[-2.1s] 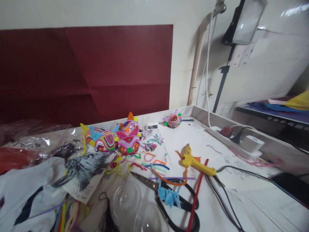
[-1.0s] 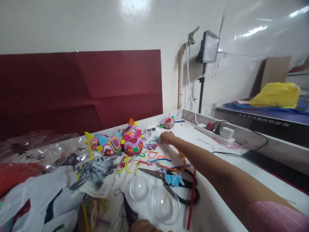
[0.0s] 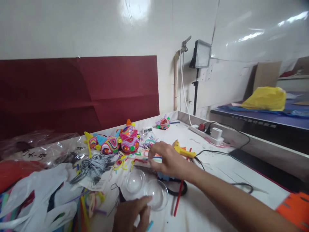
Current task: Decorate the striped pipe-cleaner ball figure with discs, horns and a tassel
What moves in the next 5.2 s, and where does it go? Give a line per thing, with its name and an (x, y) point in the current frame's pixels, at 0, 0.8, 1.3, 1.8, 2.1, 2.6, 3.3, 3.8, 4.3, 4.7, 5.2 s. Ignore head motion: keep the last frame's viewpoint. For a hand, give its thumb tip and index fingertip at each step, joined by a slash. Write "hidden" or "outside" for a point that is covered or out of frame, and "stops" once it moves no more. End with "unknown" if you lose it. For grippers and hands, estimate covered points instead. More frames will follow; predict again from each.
left hand: (143, 199)/(146, 194) (149, 175)/(148, 186) (146, 182)/(148, 192) (148, 186)/(150, 198) (147, 190)/(151, 197) (148, 191)/(153, 195) (148, 192)/(154, 191) (147, 191)/(151, 194) (149, 186)/(152, 191) (149, 187)/(151, 195) (149, 188)/(152, 192)
right hand: (151, 159)/(150, 160) (154, 178)/(152, 184) (152, 184)/(151, 189) (152, 185)/(153, 193) (153, 185)/(153, 193) (154, 185)/(155, 192) stops

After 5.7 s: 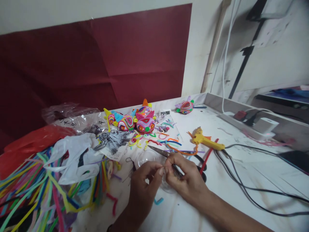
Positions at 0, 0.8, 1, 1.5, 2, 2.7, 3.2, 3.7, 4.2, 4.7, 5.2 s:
thin needle with fine thread: (164, 167) (163, 167) (161, 165) (161, 166) (161, 169) (160, 170) (160, 172) (170, 156) (178, 149) (197, 134) (184, 139)
left hand: (161, 169)/(163, 172) (161, 167)/(163, 172) (160, 167)/(162, 172) (159, 167)/(159, 175) (161, 170)/(160, 177) (160, 171)/(159, 180) (159, 174)/(162, 181) (160, 166)/(162, 166) (155, 163)/(154, 164) (146, 158)/(148, 166) (150, 159)/(148, 163)
right hand: (168, 167)/(170, 174) (166, 166)/(168, 174) (165, 165)/(164, 172) (165, 168)/(159, 168) (164, 167)/(163, 175) (164, 168)/(160, 174) (167, 166)/(164, 172) (174, 155)/(174, 165) (185, 150)/(180, 153) (196, 137)/(197, 143) (184, 136)/(181, 140)

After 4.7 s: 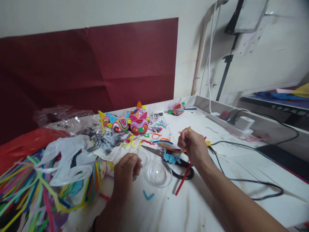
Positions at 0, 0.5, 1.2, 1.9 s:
thin needle with fine thread: (182, 131) (171, 136) (178, 133) (160, 147)
right hand: (183, 134)/(183, 139) (171, 133)/(169, 138) (176, 131)/(176, 141) (160, 148)/(166, 161)

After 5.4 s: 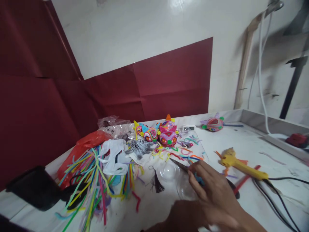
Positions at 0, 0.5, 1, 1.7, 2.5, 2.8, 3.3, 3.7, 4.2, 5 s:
thin needle with fine thread: hidden hidden hidden (181, 162) (188, 155) (186, 157) (185, 157) (184, 157) (184, 154) (184, 158)
right hand: (192, 172)/(190, 174) (188, 179)/(186, 182) (192, 164)/(194, 168) (184, 164)/(181, 166) (191, 154)/(189, 157) (189, 158)/(185, 159) (188, 159)/(185, 160) (187, 158)/(185, 161) (187, 155)/(185, 158) (186, 159)/(184, 161)

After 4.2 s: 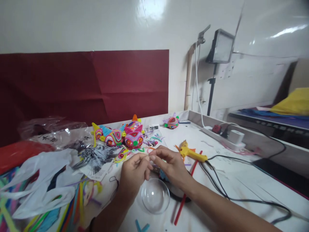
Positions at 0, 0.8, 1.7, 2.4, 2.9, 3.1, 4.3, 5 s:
thin needle with fine thread: (149, 155) (149, 159) (149, 159) (151, 161) (149, 160) (151, 158) (150, 159) (151, 160)
left hand: (151, 157)/(151, 166) (148, 162)/(150, 167) (148, 161)/(148, 168) (149, 160)/(149, 169) (148, 159)/(149, 167) (149, 157)/(150, 166) (148, 162)/(150, 165) (148, 163)/(150, 166)
right hand: (152, 155)/(150, 160) (152, 160)/(149, 163) (149, 159)/(149, 163) (153, 162)/(152, 167) (152, 158)/(150, 162) (153, 158)/(150, 161) (151, 160)/(151, 166) (152, 162)/(149, 165)

